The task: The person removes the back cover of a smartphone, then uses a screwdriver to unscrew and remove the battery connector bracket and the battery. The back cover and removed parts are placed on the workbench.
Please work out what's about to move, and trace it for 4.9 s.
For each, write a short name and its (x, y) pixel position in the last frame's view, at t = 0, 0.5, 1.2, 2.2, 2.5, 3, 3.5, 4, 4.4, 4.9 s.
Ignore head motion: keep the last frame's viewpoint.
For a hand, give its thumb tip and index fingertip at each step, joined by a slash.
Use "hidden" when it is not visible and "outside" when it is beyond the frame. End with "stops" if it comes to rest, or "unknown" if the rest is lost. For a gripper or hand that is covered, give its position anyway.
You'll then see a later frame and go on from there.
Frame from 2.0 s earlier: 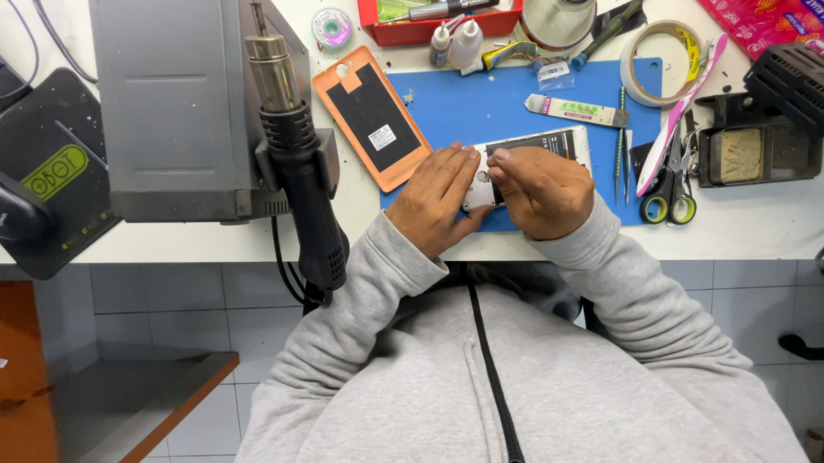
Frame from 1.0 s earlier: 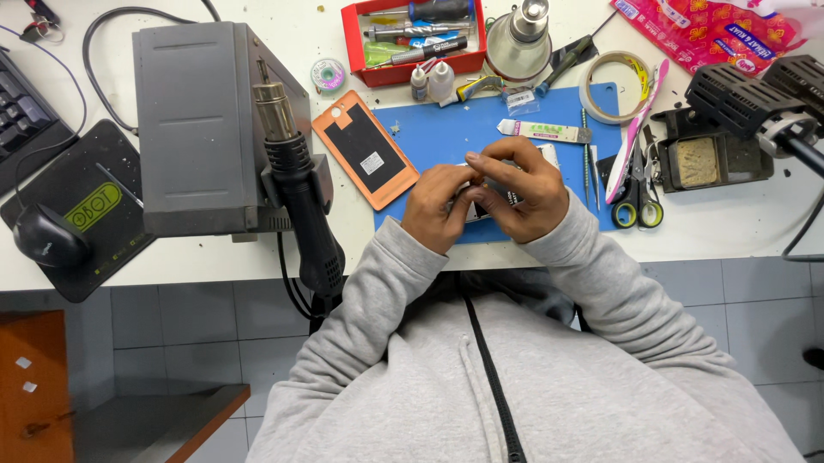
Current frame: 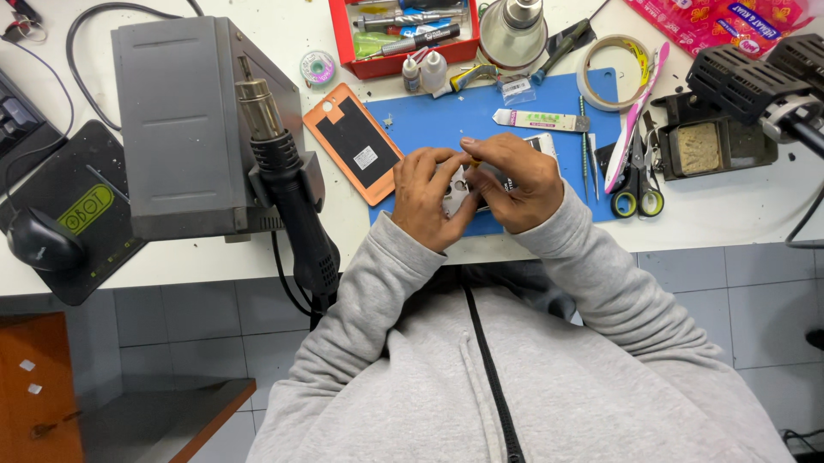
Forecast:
gold screwdriver: (472, 165) (467, 168) (459, 172) (473, 168) (475, 163) (466, 165) (479, 149) (482, 156) (501, 147) (519, 131)
white connector bracket plate: (456, 190) (457, 192) (456, 193) (455, 186) (455, 186) (456, 185) (457, 187) (457, 189) (456, 183) (443, 164)
left hand: (480, 187)/(472, 159) (469, 182)/(470, 172) (469, 184)/(467, 176) (470, 211)/(445, 168) (470, 212)/(447, 167) (473, 209)/(449, 159) (478, 210)/(461, 156) (473, 205)/(465, 150) (473, 204)/(464, 156) (436, 192)/(438, 171)
right hand: (468, 168)/(462, 145) (468, 171)/(460, 154) (462, 176)/(450, 157) (469, 174)/(463, 148) (474, 167)/(465, 143) (466, 169)/(457, 152) (474, 164)/(474, 120) (477, 165)/(473, 127) (498, 149)/(511, 104) (522, 127)/(545, 83)

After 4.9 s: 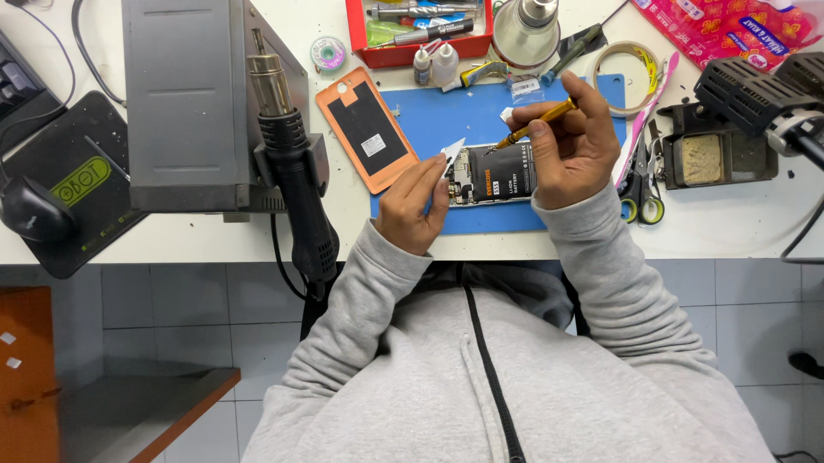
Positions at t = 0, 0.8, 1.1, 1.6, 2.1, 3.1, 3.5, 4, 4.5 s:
gold screwdriver: (533, 125) (535, 130) (539, 129) (549, 121) (547, 124) (559, 126) (558, 127) (584, 120) (593, 103)
white connector bracket plate: (452, 156) (433, 137) (429, 100) stops
left hand: (444, 181)/(447, 161) (399, 131)/(398, 107) (409, 101)/(389, 71) (487, 159)/(487, 155) (479, 150)/(481, 148) (466, 191)/(457, 204) (458, 188)/(459, 204) (487, 204)/(475, 170) (505, 206)/(504, 139)
right hand: (536, 121)/(562, 77) (539, 122)/(568, 81) (541, 125)/(569, 81) (552, 116)/(585, 77) (547, 118)/(574, 80) (550, 111)/(586, 74) (555, 107)/(585, 72) (582, 96)/(616, 59) (580, 107)/(592, 77)

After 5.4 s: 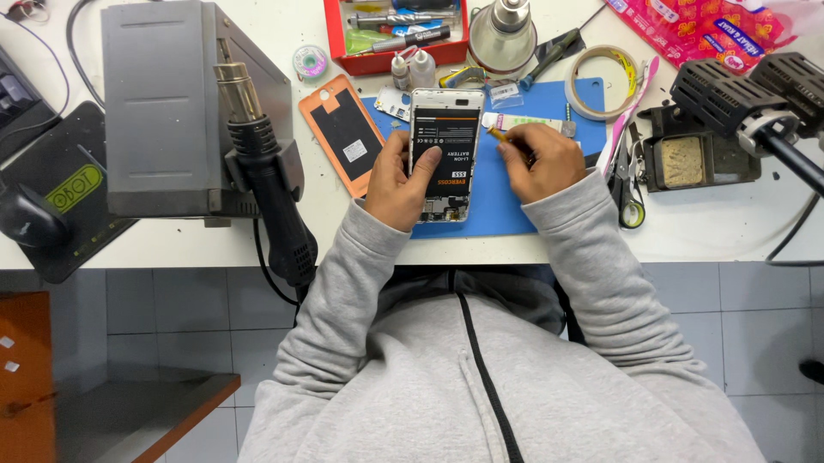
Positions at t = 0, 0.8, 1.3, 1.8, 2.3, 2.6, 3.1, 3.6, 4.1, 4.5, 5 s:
white smartphone body: (443, 154) (435, 159) (428, 158) (425, 158) (425, 162) (422, 162) (430, 163) (435, 179) (437, 180) (430, 172) (429, 168)
black phone battery: (443, 152) (434, 153) (428, 152) (425, 154) (424, 157) (422, 158) (430, 160) (432, 177) (434, 177) (426, 170) (424, 169)
gold screwdriver: (510, 140) (478, 160) stops
flat metal pry tool: (529, 125) (522, 127) (510, 142) (481, 164) (486, 163) (481, 162) (488, 160) (500, 185) (496, 185) (486, 174) (478, 181)
left hand: (440, 143)/(432, 145) (424, 149)/(423, 142) (415, 148)/(412, 140) (418, 153)/(410, 143) (405, 152)/(414, 140) (407, 154)/(415, 140) (418, 158)/(423, 143) (412, 164)/(430, 151) (409, 164)/(429, 153) (409, 157)/(424, 144) (413, 164)/(399, 125)
right hand: (501, 140)/(505, 137) (513, 134)/(524, 109) (499, 143)/(500, 123) (472, 160)/(466, 146) (483, 164)/(471, 150) (471, 159)/(459, 146) (478, 158)/(464, 146) (494, 182)/(482, 166) (493, 183)/(482, 166) (482, 176)/(474, 160) (474, 182)/(460, 174)

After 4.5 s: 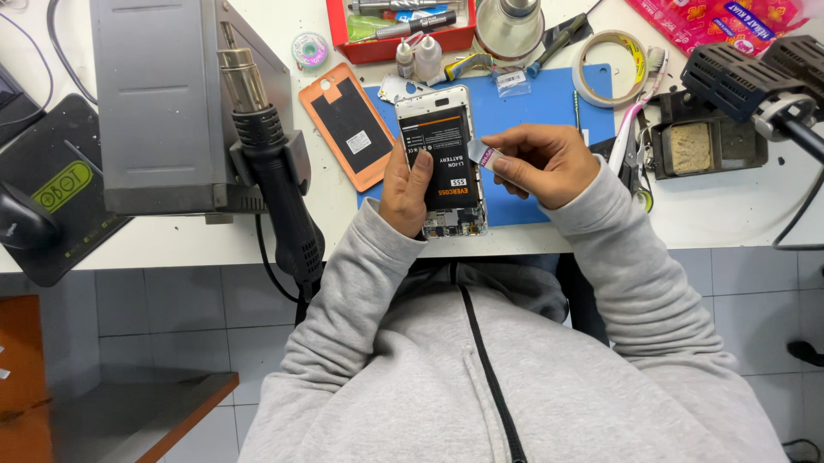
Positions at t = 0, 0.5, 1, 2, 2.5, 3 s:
white smartphone body: (442, 161) (438, 156) (439, 154) (466, 136) (476, 148) (496, 141)
black phone battery: (439, 158) (434, 158) (432, 151) (430, 142) (426, 155) (449, 147)
flat metal pry tool: (500, 162) (494, 168) (490, 166) (519, 146) (523, 141) (531, 138)
left hand: (420, 145)/(435, 132) (422, 153)/(407, 112) (472, 176)/(404, 88) (460, 172)/(420, 91) (420, 170)/(420, 123) (421, 144)/(452, 125)
right hand: (494, 164)/(486, 147) (489, 169)/(475, 161) (486, 169)/(472, 164) (509, 142)/(502, 125) (495, 145)/(501, 137) (512, 135)/(516, 134)

